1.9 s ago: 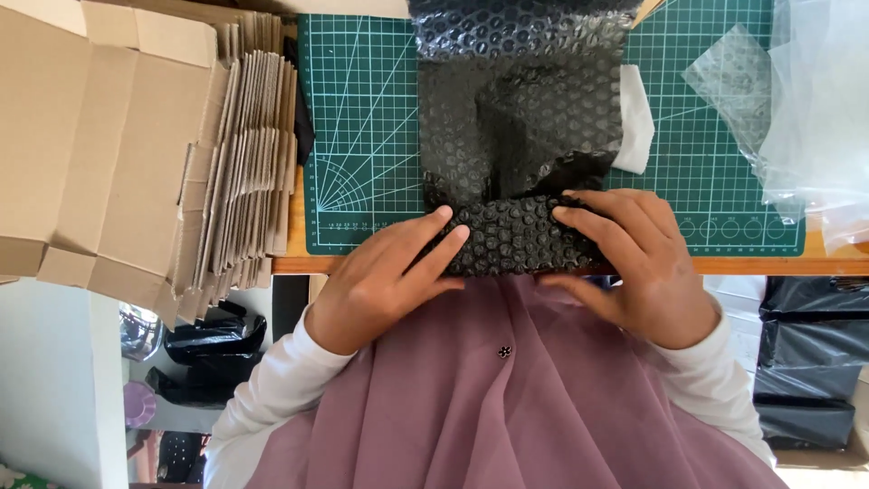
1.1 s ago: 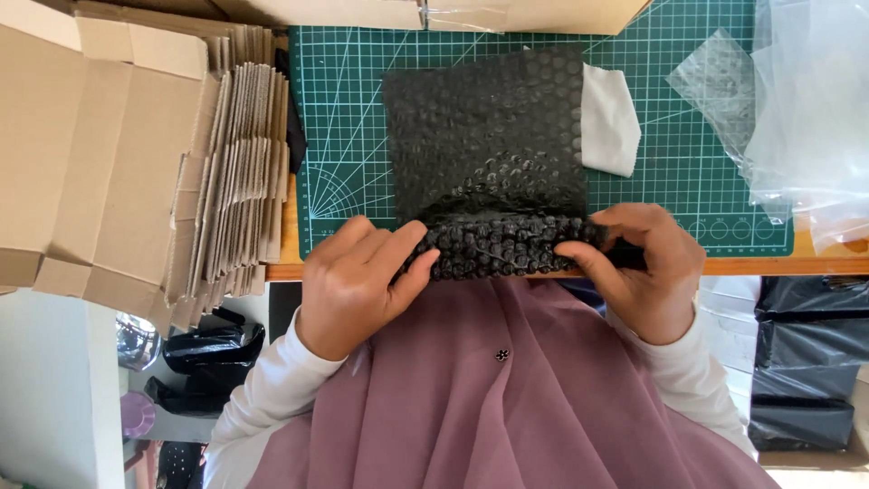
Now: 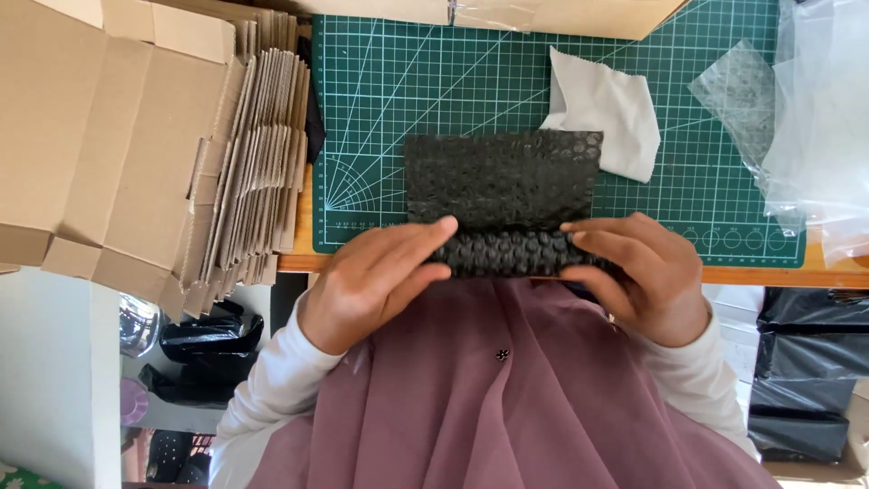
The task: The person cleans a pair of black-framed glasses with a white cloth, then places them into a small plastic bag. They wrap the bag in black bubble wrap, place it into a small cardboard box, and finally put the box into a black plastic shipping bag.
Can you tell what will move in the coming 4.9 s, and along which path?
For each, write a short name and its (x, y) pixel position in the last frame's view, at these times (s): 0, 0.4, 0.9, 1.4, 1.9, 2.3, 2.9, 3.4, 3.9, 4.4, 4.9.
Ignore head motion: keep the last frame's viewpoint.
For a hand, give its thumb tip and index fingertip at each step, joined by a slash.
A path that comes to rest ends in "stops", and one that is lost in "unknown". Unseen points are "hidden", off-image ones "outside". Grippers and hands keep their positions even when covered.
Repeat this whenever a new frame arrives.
black bubble wrap bundle: (505, 231) (503, 228) (507, 235) (503, 247) (505, 250) (468, 249) (511, 168) (573, 139) (625, 116) (659, 142) (659, 142)
small cardboard box: (111, 143) (111, 143) (111, 143) (111, 143) (111, 143) (111, 143) (86, 156) (50, 145) (50, 155) (497, 218) (486, 154)
left hand: (446, 272)/(443, 225) (443, 211)/(426, 196) (430, 207)/(422, 114) (446, 263)/(442, 251) (461, 278)/(454, 253) (395, 300)/(357, 247) (169, 212)/(174, 214) (88, 253)/(63, 245) (93, 305)/(70, 311) (423, 349)/(447, 322) (447, 295)/(445, 277)
right hand: (561, 273)/(579, 241) (566, 224)/(570, 223) (562, 234)/(583, 144) (588, 224)/(554, 232) (531, 306)/(554, 251) (486, 252)/(469, 238) (552, 159)/(543, 165) (577, 173)/(608, 140) (603, 154)/(661, 122) (773, 217)/(792, 189) (556, 266)/(542, 253)

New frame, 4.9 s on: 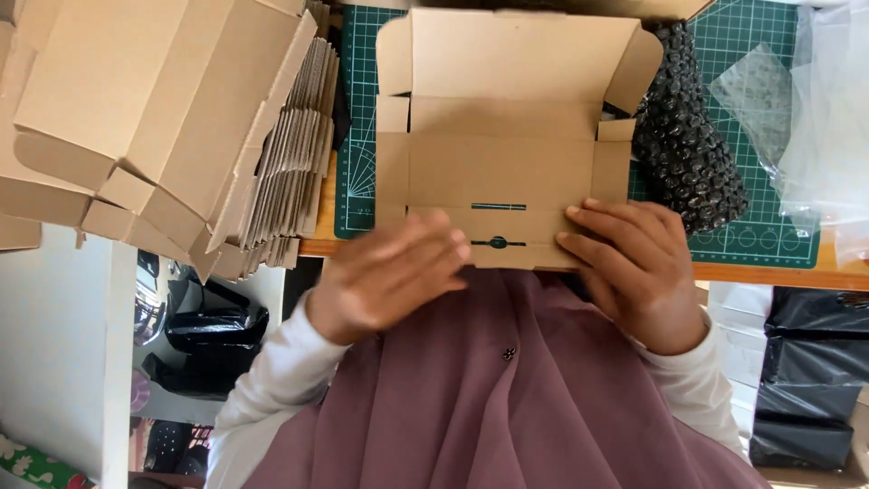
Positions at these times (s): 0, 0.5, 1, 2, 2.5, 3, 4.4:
small cardboard box: (505, 143) (504, 152) (503, 163) (501, 194) (497, 198) stops
left hand: (466, 276)/(467, 256) (411, 251)/(415, 232) (442, 256)/(421, 230) (454, 277)/(352, 133) (450, 286)/(379, 135) (457, 287)/(396, 158) (444, 311)/(408, 141)
right hand: (575, 250)/(562, 237) (592, 231)/(591, 232) (583, 254)/(581, 244) (571, 299)/(583, 234) (568, 303)/(579, 216) (576, 298)/(601, 210) (566, 294)/(569, 226)

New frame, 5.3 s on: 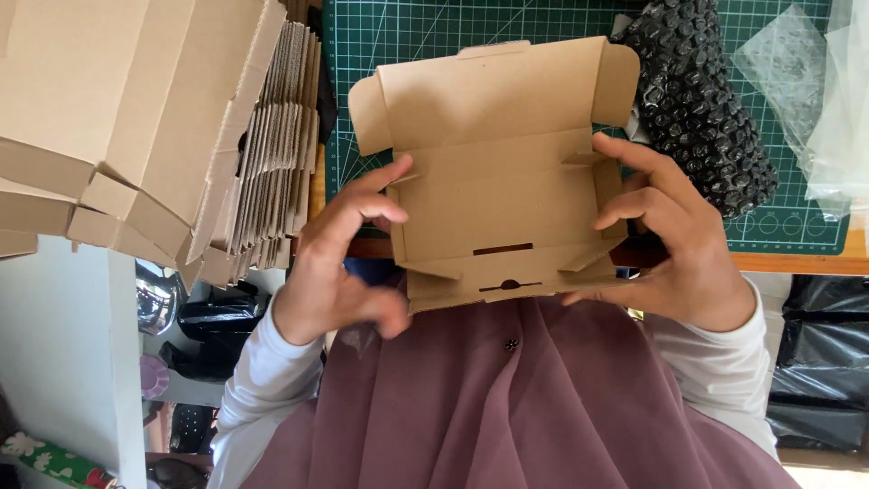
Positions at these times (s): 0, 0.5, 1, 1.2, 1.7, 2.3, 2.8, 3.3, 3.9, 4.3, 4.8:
black bubble wrap bundle: (701, 109) (701, 109) (701, 109) (701, 109) (703, 94) (545, 169) (510, 180) (536, 194) (548, 185) (559, 178) (560, 172)
small cardboard box: (497, 183) (497, 155) (510, 144) (507, 137) (507, 128) (536, 117) (545, 124) (544, 146) (550, 135) (556, 132) (557, 126)
left hand: (423, 330)/(400, 221) (440, 258)/(396, 173) (491, 222)/(504, 221) (497, 223)/(501, 226) (493, 218)/(499, 224) (520, 242)/(528, 227) (507, 246)/(516, 230) (523, 261)/(482, 186) (521, 247)/(472, 161) (486, 249)/(409, 91) (486, 224)/(386, 58)
right hand: (566, 302)/(602, 227) (570, 253)/(583, 201) (562, 235)/(571, 222) (684, 211)/(682, 179) (683, 135)/(757, 81) (568, 207)/(578, 186) (537, 241)/(530, 199) (557, 266)/(585, 197) (605, 214)/(644, 156) (629, 193)/(676, 168) (695, 151)/(736, 70)

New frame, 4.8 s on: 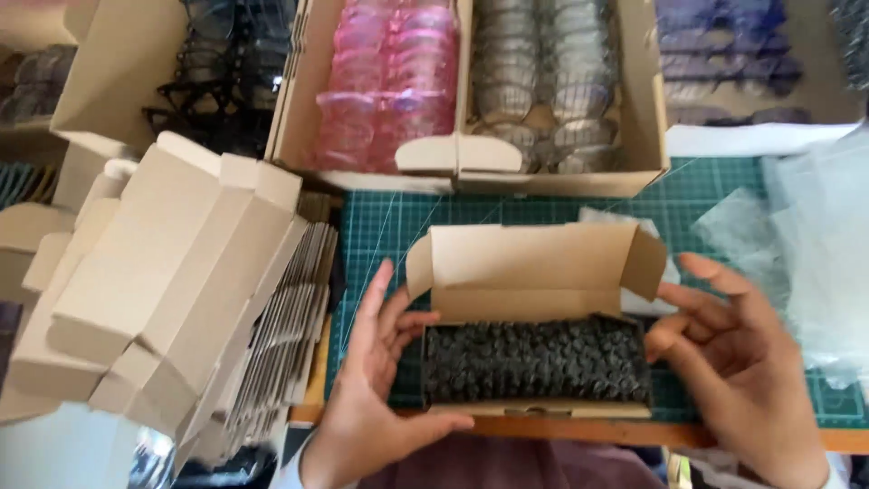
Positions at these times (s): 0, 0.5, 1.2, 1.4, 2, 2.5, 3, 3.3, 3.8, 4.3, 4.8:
black bubble wrap bundle: (535, 361) (528, 361) (523, 354) (516, 358) (466, 369) (480, 351) (510, 348) (507, 360) hidden hidden hidden
small cardboard box: (532, 312) (532, 339) (535, 337) (524, 342) (528, 337) (521, 325) (521, 332) (517, 335) (522, 346) stops
left hand: (468, 413)/(381, 265) (460, 402)/(386, 270) (471, 412)/(421, 291) (462, 405)/(417, 292) (456, 373)/(424, 310) (457, 379)/(405, 301) (458, 387)/(430, 321) (447, 390)/(418, 325) (445, 389)/(425, 319) (454, 395)/(427, 325) (462, 396)/(437, 327)
right hand: (669, 331)/(686, 260) (645, 347)/(635, 313) (654, 346)/(664, 321) (666, 355)/(667, 318) (662, 370)/(642, 326) (680, 349)/(646, 303) (705, 319)/(647, 301) (673, 330)/(630, 301) (683, 378)/(636, 329) (540, 382)/(535, 366) (540, 394)/(534, 369)

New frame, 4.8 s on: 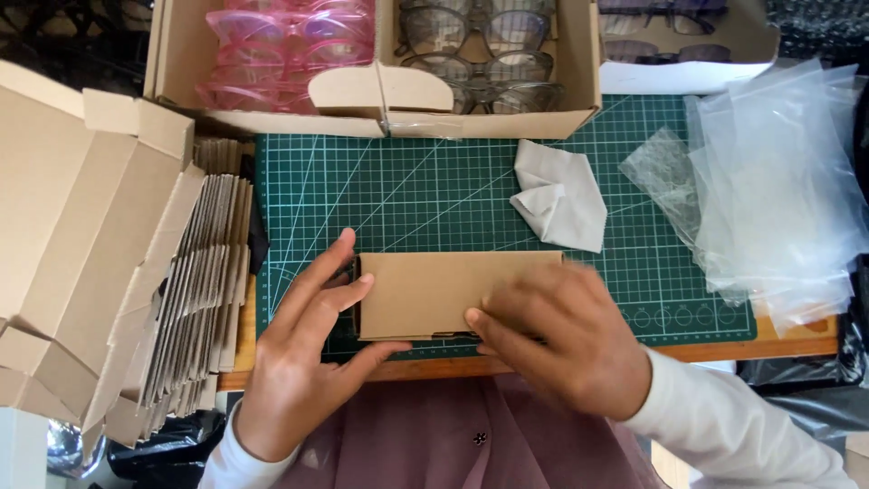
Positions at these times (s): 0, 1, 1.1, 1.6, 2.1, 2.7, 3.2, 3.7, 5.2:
small cardboard box: (459, 295) (656, 327) (708, 341) (741, 400) (721, 379) (840, 400) (728, 475) (717, 394) (718, 403)
black plastic shipping bag: outside outside outside outside outside (821, 121) (529, 253) (528, 251) (442, 261)
left hand: (403, 347)/(372, 280) (615, 391)/(651, 282) (738, 411)/(820, 295) outside outside outside (562, 435)/(599, 398) (531, 380)/(527, 388) (545, 413)/(570, 356)
right hand: (479, 338)/(473, 315) (696, 395)/(675, 366) (745, 428)/(720, 378) outside/(760, 445) (755, 462)/(743, 419) outside outside/(746, 441) (771, 462)/(746, 402) outside/(747, 453)

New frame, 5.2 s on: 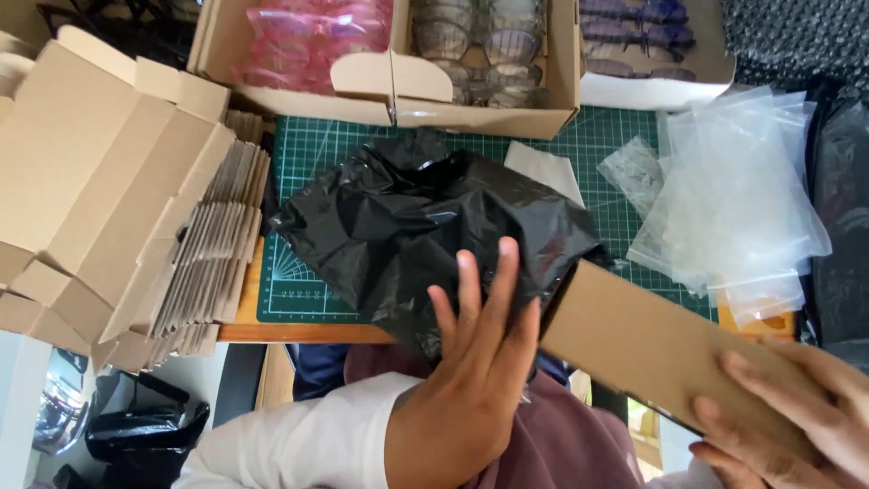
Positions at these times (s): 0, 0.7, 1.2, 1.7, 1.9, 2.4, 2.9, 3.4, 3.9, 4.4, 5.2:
black plastic shipping bag: (434, 242) (426, 268) (417, 271) (400, 267) (397, 264) (418, 256) (448, 238) (446, 267) (434, 263) (441, 274) (466, 267)
left hand: (515, 352)/(540, 302) (604, 478)/(627, 388) (458, 337)/(445, 256) (464, 360)/(455, 266) (463, 371)/(465, 271) (369, 296)/(353, 239) (436, 325)/(410, 231) (361, 377)/(385, 284) (355, 300)/(316, 224) (371, 259)/(297, 202) (406, 314)/(397, 273)
right hand: (702, 453)/(693, 398) (569, 317)/(565, 295) (509, 366)/(483, 342) (508, 348)/(477, 305) (483, 346)/(457, 291) (529, 356)/(523, 239) (423, 369)/(409, 273) (482, 364)/(463, 282) (540, 263)/(538, 276) (543, 246)/(535, 223) (522, 288)/(499, 233)

